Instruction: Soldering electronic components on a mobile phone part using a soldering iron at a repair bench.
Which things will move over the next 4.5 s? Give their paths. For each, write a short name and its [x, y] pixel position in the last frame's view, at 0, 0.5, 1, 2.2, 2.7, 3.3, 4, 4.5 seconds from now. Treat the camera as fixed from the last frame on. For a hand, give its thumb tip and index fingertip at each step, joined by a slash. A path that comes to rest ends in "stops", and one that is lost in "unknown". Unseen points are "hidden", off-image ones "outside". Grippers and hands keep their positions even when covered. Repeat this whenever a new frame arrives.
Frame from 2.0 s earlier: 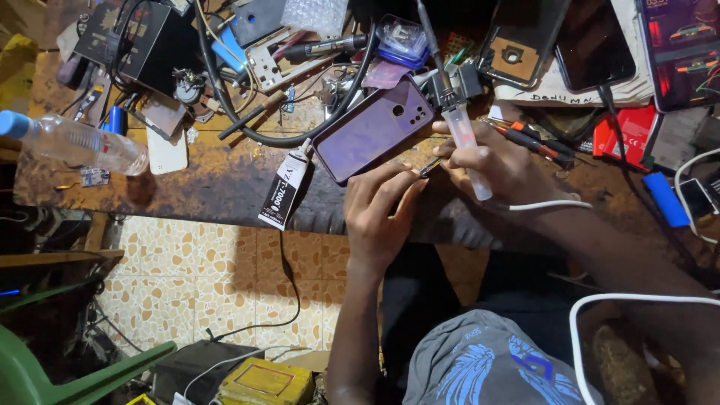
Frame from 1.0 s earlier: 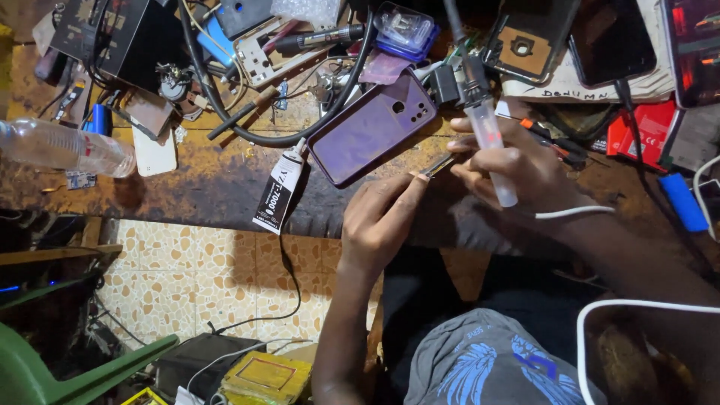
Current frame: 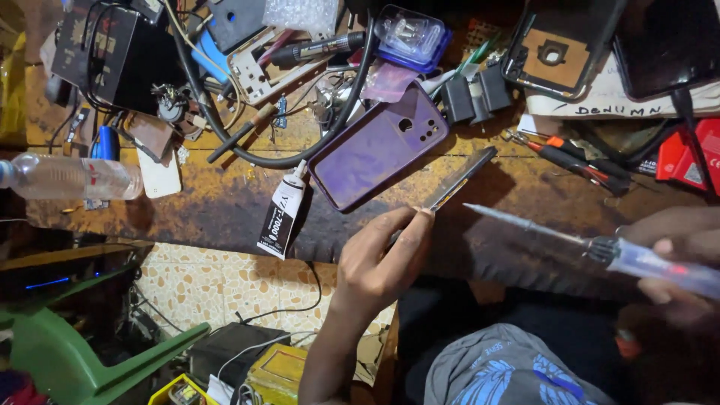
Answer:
soldering iron with translucent handle: [613, 253] [577, 252] [579, 255] [584, 261] [579, 264] [574, 256] [577, 260] [577, 261]
black smartphone with exposed battery: [439, 201] [432, 186] [437, 187] [437, 182] stops
left hand: [424, 220]/[425, 217] [412, 212]/[417, 202] [423, 209]/[421, 206] [421, 204]/[419, 201] [419, 202]/[422, 197] stops
right hand: [663, 245]/[657, 295] [603, 290]/[610, 244] [609, 254]/[603, 290] [618, 260]/[608, 300] [612, 288]/[589, 267] [599, 279]/[592, 259] [604, 270]/[591, 292] [608, 276]/[590, 277]

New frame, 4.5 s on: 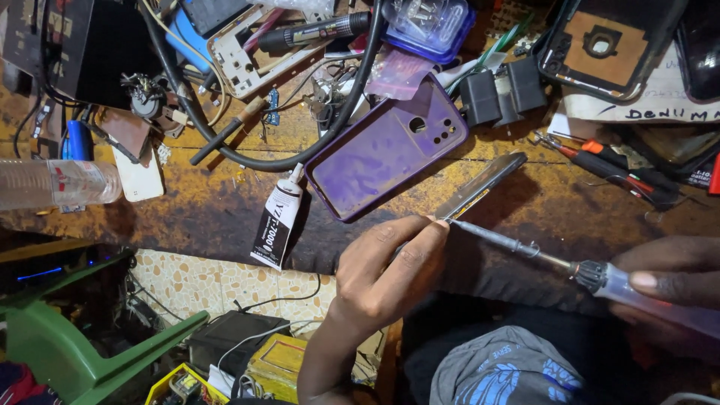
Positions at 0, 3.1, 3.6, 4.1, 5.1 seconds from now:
black smartphone with exposed battery: [457, 209] [507, 285] [503, 269] [482, 254] [472, 257]
left hand: [437, 235]/[438, 231] [506, 321]/[487, 323] [500, 306]/[475, 314] [499, 321]/[478, 325] [495, 313]/[473, 318]

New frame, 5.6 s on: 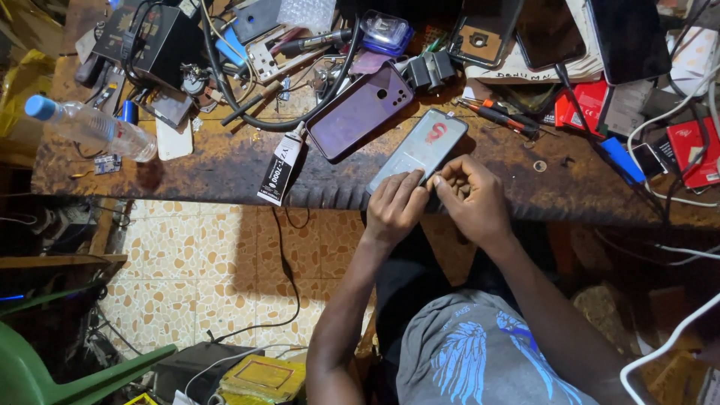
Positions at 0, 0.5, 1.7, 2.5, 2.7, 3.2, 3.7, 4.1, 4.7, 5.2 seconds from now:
black smartphone with exposed battery: [419, 152] [418, 153] [442, 222] [505, 286] [512, 296] [524, 301] [528, 298] [539, 295] [551, 296] [551, 289]
left hand: [432, 181]/[422, 192] [434, 180]/[422, 193] [440, 244]/[413, 197] [503, 293]/[507, 285] [511, 300]/[516, 291] [525, 309]/[526, 296] [532, 304]/[532, 294] [546, 301]/[548, 287] [561, 300]/[562, 281] [566, 292]/[558, 278]
right hand: [439, 179]/[443, 178] [438, 177]/[442, 178] [458, 192]/[466, 209] [519, 318]/[512, 300] [527, 325]/[527, 306] [535, 334]/[547, 315] [539, 329]/[541, 310] [550, 325]/[554, 308] [562, 320]/[568, 306] [571, 315]/[574, 291]

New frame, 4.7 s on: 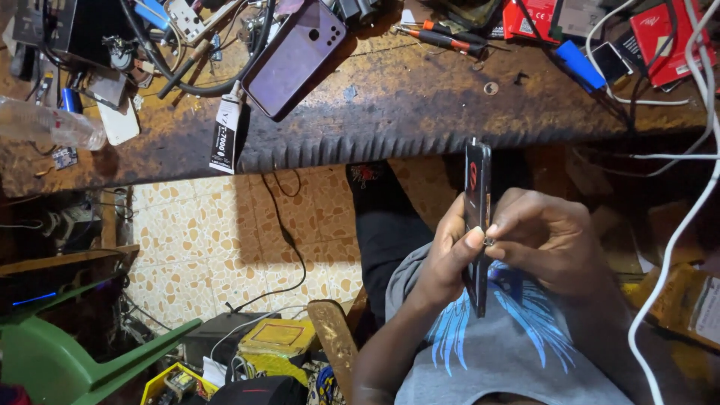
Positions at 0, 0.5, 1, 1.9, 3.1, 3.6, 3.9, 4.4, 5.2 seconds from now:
black smartphone with exposed battery: [478, 230] [482, 222] [485, 222] [476, 218] [471, 223] [462, 197] [448, 187] [457, 199] [456, 216]
left hand: [480, 232]/[496, 213] [488, 223]/[494, 210] [489, 224]/[498, 212] [482, 224]/[487, 208] [464, 229]/[482, 217] [443, 191]/[499, 205] [429, 184]/[476, 183] [432, 220]/[474, 154] [452, 242]/[463, 161]
right hand: [489, 252]/[495, 237] [502, 247]/[506, 222] [498, 241]/[502, 226] [496, 251]/[511, 225] [489, 248]/[487, 234] [490, 162]/[489, 108] [467, 196]/[476, 170] [463, 214]/[469, 198] [483, 229]/[484, 212]

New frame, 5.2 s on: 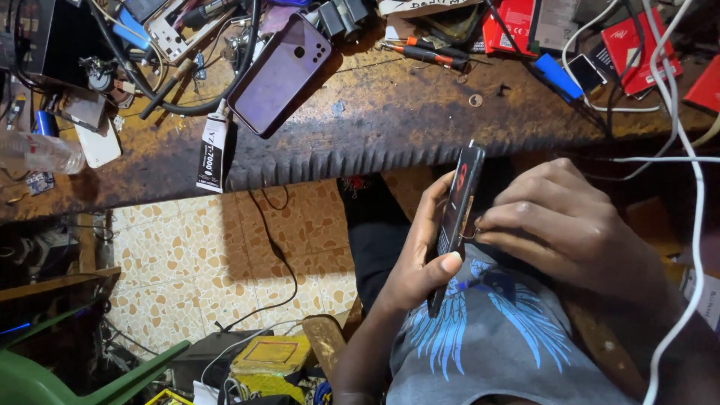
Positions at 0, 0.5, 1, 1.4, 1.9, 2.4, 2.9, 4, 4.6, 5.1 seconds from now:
black smartphone with exposed battery: [456, 228] [450, 226] [448, 219] [453, 221] [450, 222] [451, 226] [449, 226] [446, 220] [427, 201] [406, 171]
left hand: [456, 257]/[458, 173] [453, 248]/[450, 169] [454, 240]/[443, 166] [461, 243]/[445, 166] [456, 245]/[445, 167] [457, 249]/[446, 170] [454, 250]/[444, 173] [451, 237]/[440, 172] [406, 205]/[457, 206] [366, 142]/[445, 156]
right hand: [482, 240]/[483, 223] [475, 240]/[473, 226] [468, 226]/[473, 217] [472, 217]/[477, 214] [465, 232]/[481, 224] [468, 244]/[481, 222] [469, 238]/[475, 208] [470, 251]/[480, 231] [462, 189]/[459, 160] [431, 115]/[419, 109]

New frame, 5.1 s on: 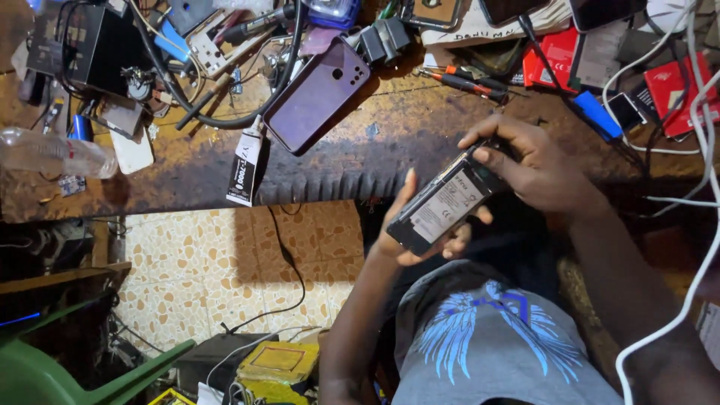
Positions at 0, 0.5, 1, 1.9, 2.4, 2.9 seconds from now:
black smartphone with exposed battery: [446, 202] [442, 169] [450, 171] [444, 166] [447, 172] [447, 160]
left hand: [405, 170]/[486, 190] [435, 179]/[434, 166] [446, 177]/[437, 178] [445, 174]/[435, 175] [436, 176]/[424, 174] [436, 162]/[433, 166]
right hand: [477, 150]/[464, 142] [464, 131]/[454, 120] [466, 136]/[457, 127] [466, 133]/[457, 123] [472, 136]/[464, 128] [468, 140]/[466, 135]

